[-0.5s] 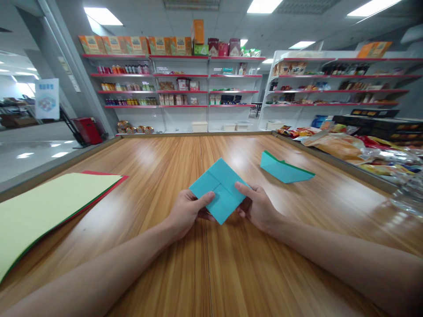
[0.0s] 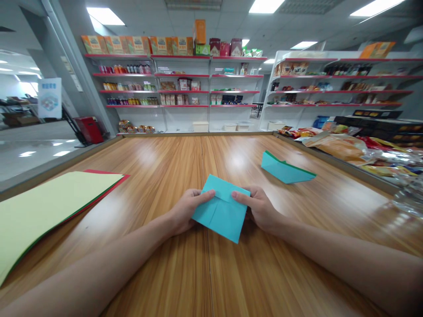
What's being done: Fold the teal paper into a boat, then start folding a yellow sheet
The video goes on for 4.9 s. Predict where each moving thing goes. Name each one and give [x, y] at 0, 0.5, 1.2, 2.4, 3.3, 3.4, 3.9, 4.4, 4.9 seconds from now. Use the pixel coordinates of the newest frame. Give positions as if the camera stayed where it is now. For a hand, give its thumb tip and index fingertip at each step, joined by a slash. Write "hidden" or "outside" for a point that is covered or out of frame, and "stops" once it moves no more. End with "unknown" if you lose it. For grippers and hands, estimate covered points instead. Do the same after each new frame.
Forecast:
folded teal paper square: [221, 208] [221, 203] [221, 199] [220, 195] [209, 209] [210, 203] [214, 203] [218, 206] [217, 205]
left hand: [218, 192]/[221, 201] [213, 188]/[213, 192] [214, 188]/[215, 188] [224, 211]/[224, 206] [200, 175]/[188, 196] [198, 174]/[193, 196] [201, 176]/[192, 199] [208, 189]/[196, 207] [200, 178]/[198, 198]
right hand: [233, 193]/[238, 205] [223, 200]/[222, 204] [224, 203]/[228, 219] [226, 199]/[236, 217] [214, 230]/[225, 248] [217, 221]/[226, 240] [221, 217]/[225, 241] [219, 214]/[225, 231] [218, 217]/[225, 236]

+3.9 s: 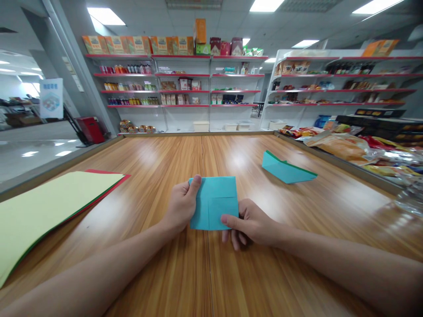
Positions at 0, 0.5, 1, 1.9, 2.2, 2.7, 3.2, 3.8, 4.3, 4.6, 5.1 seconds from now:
folded teal paper square: [214, 203] [218, 206] [218, 206] [219, 188] [221, 191] [218, 187] [218, 188] [223, 208] [221, 192] [214, 195] [221, 203]
left hand: [201, 176]/[192, 199] [208, 189]/[196, 207] [200, 178]/[198, 198] [215, 193]/[216, 193] [219, 200]/[217, 211] [217, 205]/[215, 218] [218, 204]/[214, 217] [222, 210]/[224, 207] [218, 196]/[218, 197] [200, 177]/[217, 186] [218, 200]/[220, 201]
right hand: [221, 218]/[225, 241] [219, 215]/[225, 231] [218, 218]/[225, 237] [228, 191]/[233, 205] [228, 195]/[234, 214] [230, 200]/[227, 216] [226, 200]/[228, 216] [229, 197]/[226, 204] [230, 195]/[224, 200] [233, 201]/[219, 194] [228, 194]/[226, 195]

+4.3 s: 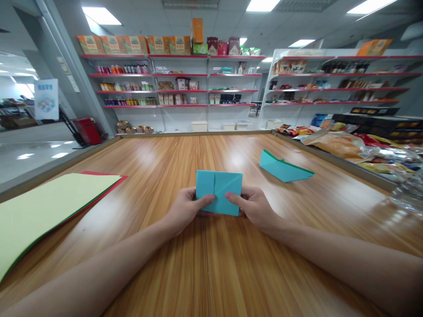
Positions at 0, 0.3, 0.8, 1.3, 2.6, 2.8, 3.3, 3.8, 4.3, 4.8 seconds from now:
folded teal paper square: [219, 192] [212, 194] [219, 202] [218, 215] [209, 203] [209, 204] [212, 199] [216, 204] [213, 225] [216, 205]
left hand: [216, 195]/[216, 196] [197, 176]/[214, 185] [215, 199]/[218, 200] [216, 200]/[216, 208] [204, 180]/[189, 200] [203, 177]/[190, 198] [213, 194]/[214, 194] [221, 207]/[223, 199] [217, 199]/[213, 211] [206, 186]/[210, 197]
right hand: [227, 195]/[222, 199] [231, 200]/[216, 194] [225, 194]/[223, 195] [224, 202]/[227, 208] [218, 216]/[233, 236] [219, 218]/[234, 241] [222, 209]/[235, 229] [220, 210]/[230, 223] [223, 206]/[229, 220] [228, 190]/[230, 204]

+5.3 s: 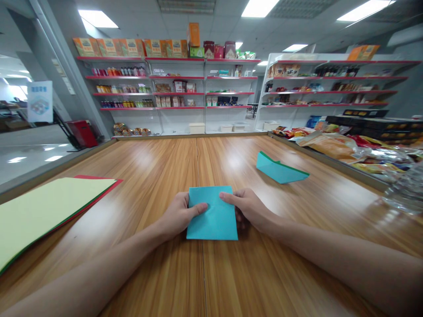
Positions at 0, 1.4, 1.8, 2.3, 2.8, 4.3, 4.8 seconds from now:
folded teal paper square: [211, 213] [223, 222] [223, 221] [223, 220] [222, 215] [214, 205] [218, 219]
left hand: [210, 205]/[211, 206] [235, 293]/[228, 221] [224, 264]/[227, 230] [218, 263]/[217, 252] [227, 246]/[215, 252] [208, 194]/[210, 197] [219, 215]/[224, 213]
right hand: [221, 193]/[232, 213] [229, 212]/[243, 221] [228, 207]/[240, 216] [225, 203]/[240, 212] [224, 201]/[237, 210] [223, 213]/[222, 227] [229, 228]/[223, 237]

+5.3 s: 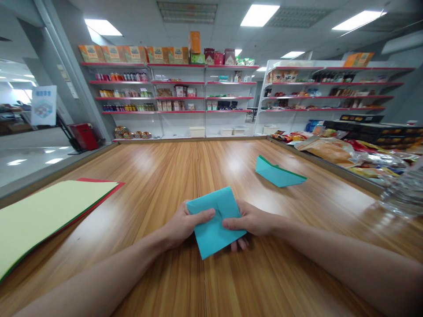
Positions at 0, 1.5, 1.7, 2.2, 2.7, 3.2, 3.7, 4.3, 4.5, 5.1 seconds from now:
folded teal paper square: [216, 221] [218, 189] [214, 188] [209, 196] [222, 214] [221, 215] [219, 220] [221, 220] [218, 218] [220, 221]
left hand: [218, 212]/[221, 214] [215, 203]/[214, 208] [214, 201]/[215, 202] [195, 191]/[195, 197] [210, 198]/[208, 206] [207, 196]/[203, 208] [207, 196]/[204, 210] [211, 197]/[209, 212] [210, 201]/[210, 201] [213, 204]/[212, 208]
right hand: [224, 224]/[225, 239] [225, 193]/[227, 211] [221, 199]/[220, 213] [217, 208]/[216, 229] [221, 205]/[216, 204] [228, 196]/[223, 208] [227, 198]/[223, 209] [226, 197]/[218, 205] [225, 199]/[222, 209] [221, 216]/[218, 216]

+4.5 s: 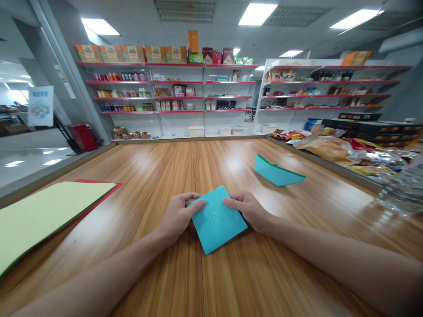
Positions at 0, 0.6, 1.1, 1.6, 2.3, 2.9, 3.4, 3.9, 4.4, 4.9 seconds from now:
folded teal paper square: [216, 218] [218, 222] [214, 213] [216, 203] [215, 202] [209, 193] [207, 194] [205, 200] stops
left hand: [208, 201]/[208, 201] [210, 204]/[209, 209] [202, 196]/[201, 201] [209, 202]/[200, 199] [207, 201]/[198, 199] [210, 201]/[212, 204] [211, 208]/[213, 200] [210, 215]/[212, 193] [199, 196]/[210, 190] [196, 193]/[206, 190]
right hand: [223, 200]/[220, 209] [218, 216]/[216, 217] [218, 222]/[221, 225] [221, 198]/[222, 206] [217, 216]/[214, 211] [221, 197]/[220, 203] [220, 210]/[210, 192] [214, 229]/[202, 207] [214, 231]/[201, 207] [214, 233]/[202, 209]

